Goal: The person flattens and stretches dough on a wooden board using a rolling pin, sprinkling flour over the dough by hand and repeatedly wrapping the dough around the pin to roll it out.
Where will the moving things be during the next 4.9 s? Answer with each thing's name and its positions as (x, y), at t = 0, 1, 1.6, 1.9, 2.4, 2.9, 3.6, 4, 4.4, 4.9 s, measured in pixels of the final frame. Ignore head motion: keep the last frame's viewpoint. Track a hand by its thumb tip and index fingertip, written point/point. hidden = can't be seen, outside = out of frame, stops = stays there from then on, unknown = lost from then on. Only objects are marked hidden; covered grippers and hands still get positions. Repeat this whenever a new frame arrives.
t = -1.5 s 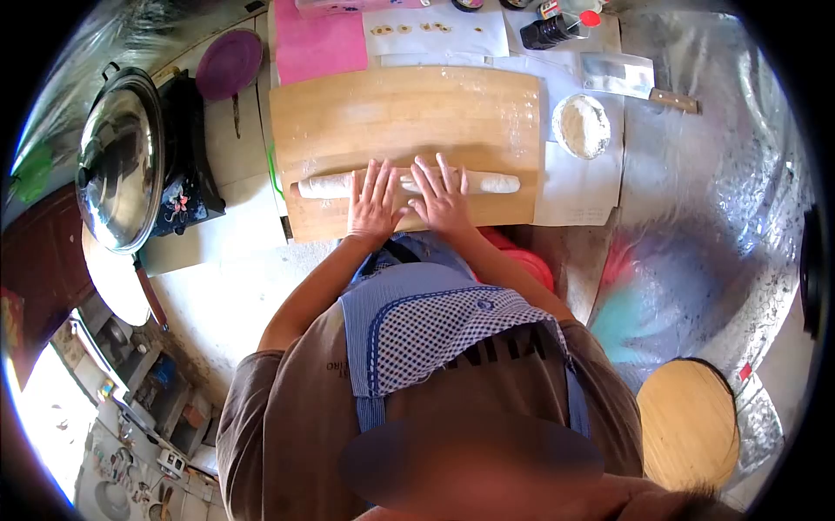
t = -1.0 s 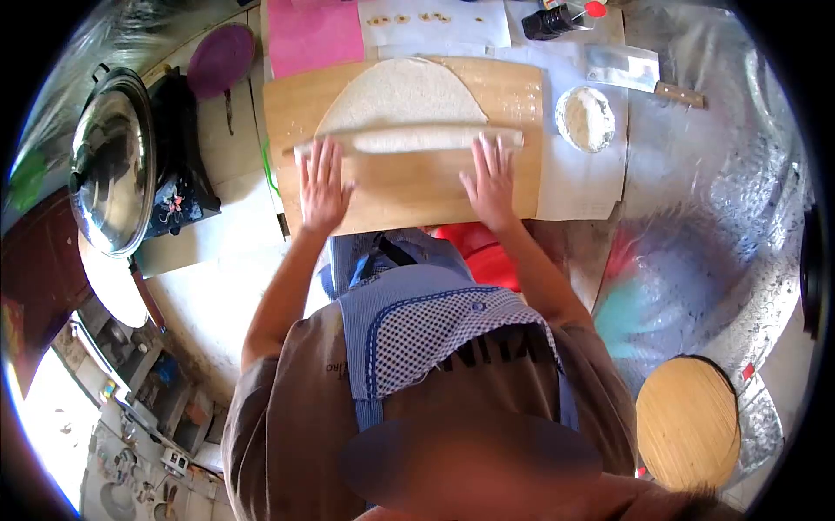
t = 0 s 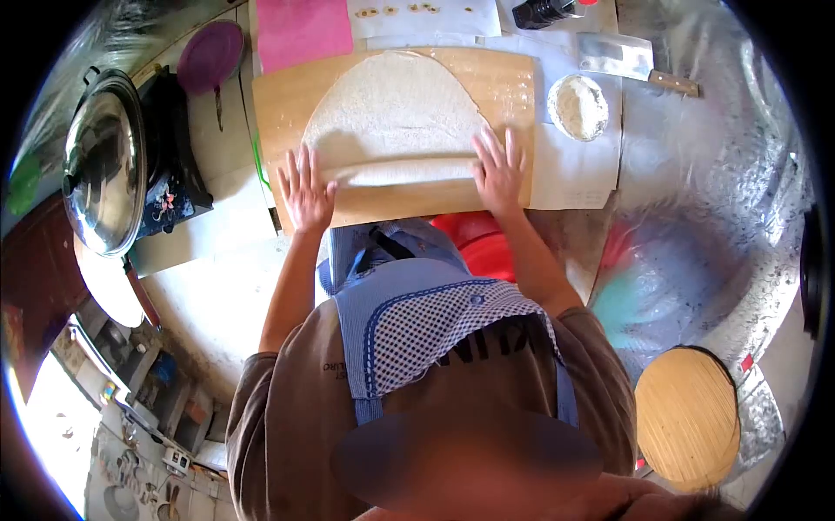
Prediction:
long wooden rolling pin: (399, 171) (402, 191) (399, 158) (399, 138) (399, 132) (401, 123) (440, 171) (406, 159) (397, 175) (398, 177)
pale dough sheet: (398, 125) (401, 168) (397, 115) (398, 107) (398, 104) (401, 100) (413, 165) (401, 182) (401, 194) (400, 199)
left hand: (336, 178)/(313, 148) (350, 203)/(318, 170) (376, 182)/(359, 145) (363, 115)/(337, 86) (330, 118)/(302, 93) (319, 115)/(304, 89) (429, 247)/(414, 227) (378, 220)/(383, 212) (398, 224)/(402, 216) (401, 241)/(405, 233)
right hand: (470, 163)/(475, 137) (454, 189)/(469, 156) (436, 171)/(443, 138) (424, 106)/(438, 76) (450, 107)/(461, 78) (481, 80)/(499, 55) (418, 170)/(437, 159) (420, 187)/(415, 146) (408, 189)/(386, 161) (400, 194)/(388, 167)

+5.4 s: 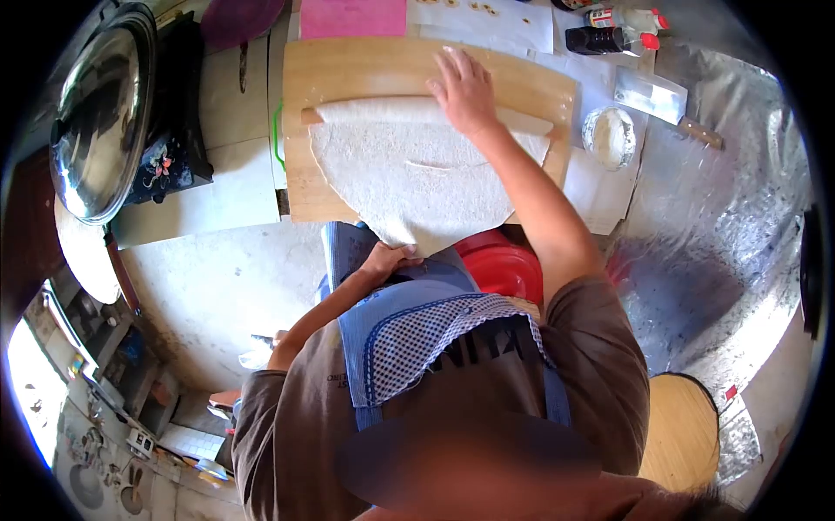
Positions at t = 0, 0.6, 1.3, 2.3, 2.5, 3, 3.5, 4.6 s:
long wooden rolling pin: (428, 112) (431, 55) (432, 103) (440, 105) stops
pale dough sheet: (423, 167) (425, 145) (424, 158) (431, 156) (432, 156) (431, 164) stops
right hand: (428, 83)/(437, 53) (455, 74)/(458, 47) (453, 113)/(447, 90) (593, 127)/(596, 114) (601, 131)/(601, 124) (520, 172)/(514, 160) (607, 192)/(603, 175) (388, 214)/(381, 185)

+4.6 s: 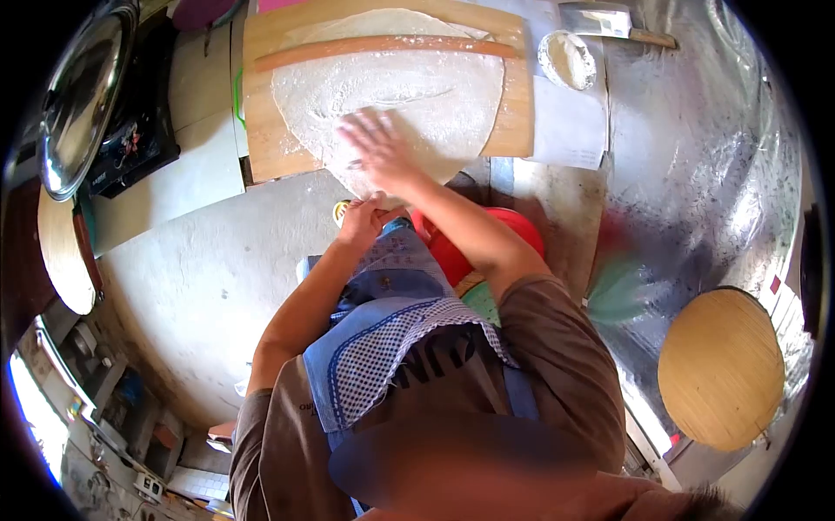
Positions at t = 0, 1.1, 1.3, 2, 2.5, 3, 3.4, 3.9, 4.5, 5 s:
long wooden rolling pin: (388, 43) (393, 111) (400, 120) (394, 107) (398, 139) (400, 155) (401, 163) (400, 169) (396, 162) (388, 127)
pale dough sheet: (388, 100) (389, 96) (392, 92) (391, 68) (392, 79) (391, 87) (392, 94) (390, 95) (389, 88) (386, 75)
left hand: (378, 195)/(387, 192) (397, 189)/(395, 176) (397, 180)/(398, 169) (387, 126)/(389, 95) (382, 156)/(388, 133) (381, 169)/(390, 142) (383, 173)/(395, 147) (386, 175)/(392, 157) (385, 178)/(388, 150) (384, 137)/(381, 102)
right hand: (354, 161)/(342, 126) (449, 123)/(434, 98) (424, 196)/(416, 156) (416, 127)/(411, 94) (417, 152)/(410, 131) (411, 167)/(408, 144) (411, 162)/(407, 148) (410, 166)/(408, 153) (407, 176)/(407, 153) (396, 140)/(391, 102)

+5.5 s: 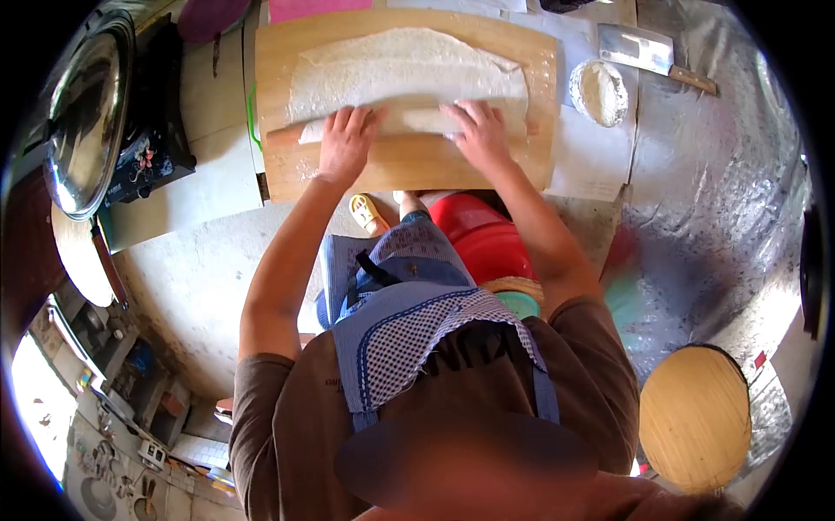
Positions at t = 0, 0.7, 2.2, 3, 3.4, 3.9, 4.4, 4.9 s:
long wooden rolling pin: (404, 122) (403, 137) (420, 176) (395, 182) (384, 183) (393, 183) (398, 180) (409, 182)
pale dough sheet: (408, 87) (413, 111) (418, 118) (391, 123) (392, 123) (393, 121) (406, 119) (413, 123)
left hand: (368, 139)/(382, 112) (398, 147)/(408, 120) (388, 197)/(399, 171) (387, 209)/(400, 182) (387, 210)/(402, 184) (388, 207)/(401, 185) (392, 205)/(402, 182) (390, 212)/(399, 186)
right hand: (450, 138)/(443, 111) (429, 81)/(428, 60) (584, 95)/(582, 85) (447, 116)/(455, 76) (337, 173)/(307, 166) (400, 92)/(400, 51) (405, 156)/(378, 143) (472, 113)/(462, 82)

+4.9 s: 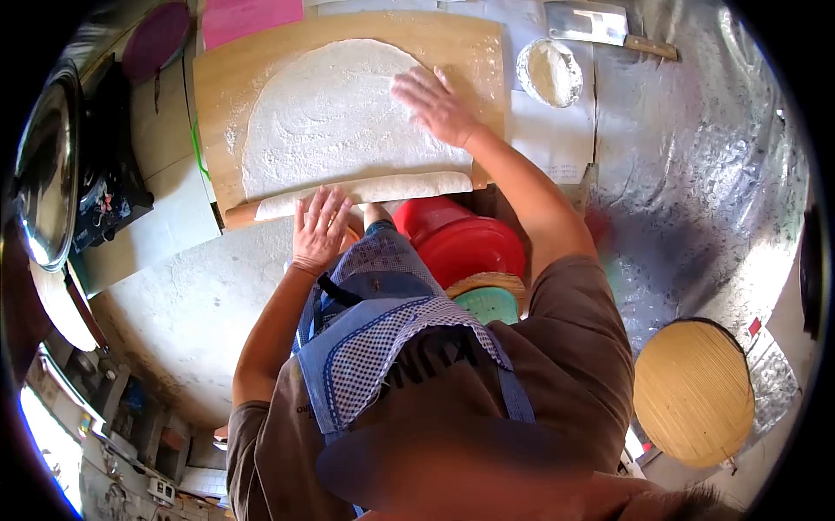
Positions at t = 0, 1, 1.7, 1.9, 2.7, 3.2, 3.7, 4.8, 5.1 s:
long wooden rolling pin: (357, 191) (356, 147) (351, 145) (347, 87) (340, 63) (358, 171) (355, 121) (351, 104) (350, 90)
pale dough sheet: (355, 130) (361, 108) (353, 104) (346, 72) (348, 58) (364, 160) (363, 89) (353, 77) (353, 74)
left hand: (343, 225)/(348, 197) (335, 148)/(312, 109) (303, 164)/(281, 126) (271, 75)/(253, 47) (307, 95)/(297, 58) (341, 204)/(318, 159) (331, 168)/(312, 125) (274, 101)/(257, 67) (269, 82)/(256, 54)
right hand: (415, 111)/(399, 81) (394, 134)/(396, 99) (410, 147)/(405, 114) (409, 43)/(417, 13) (387, 65)/(394, 33) (387, 193)/(406, 143) (387, 163)/(397, 117) (425, 83)/(440, 55) (437, 65)/(451, 40)

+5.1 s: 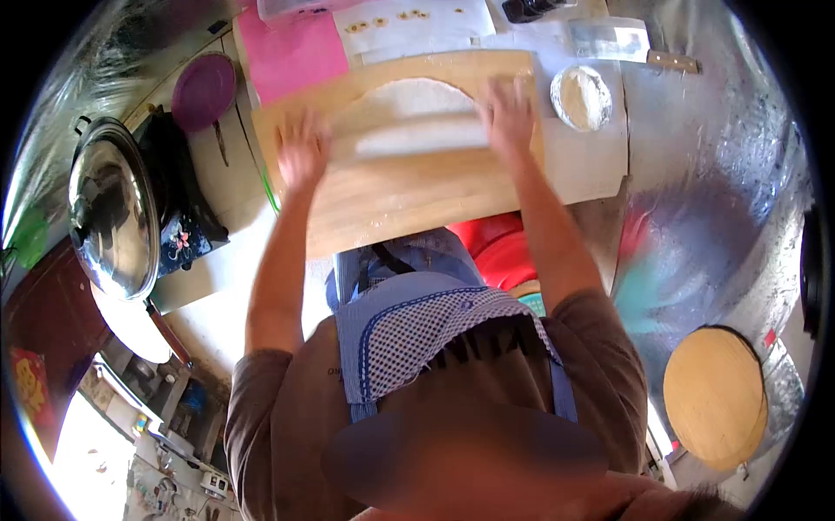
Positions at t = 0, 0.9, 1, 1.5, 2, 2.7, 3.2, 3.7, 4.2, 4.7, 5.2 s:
long wooden rolling pin: (406, 137) (409, 168) (409, 166) (399, 126) (405, 152) (407, 159) (407, 156) (406, 132) (404, 122) (401, 93) (420, 206)
pale dough sheet: (406, 121) (410, 168) (410, 165) (400, 125) (407, 152) (405, 143) (407, 137) (406, 122) (404, 114) (401, 93) (421, 203)
left hand: (330, 132)/(312, 106) (381, 151)/(358, 118) (419, 177)/(399, 142) (386, 88)/(355, 58) (409, 154)/(386, 118) (382, 173)/(360, 137) (389, 126)/(374, 100) (370, 118)/(336, 94) unknown
right hand: (479, 106)/(489, 81) (417, 139)/(419, 105) (411, 177)/(407, 148) (400, 77)/(410, 40) (403, 150)/(404, 116) (432, 156)/(442, 120) (428, 113)/(431, 93) (438, 106)/(451, 78) (468, 95)/(478, 69) (453, 103)/(454, 71) (455, 215)/(467, 175)

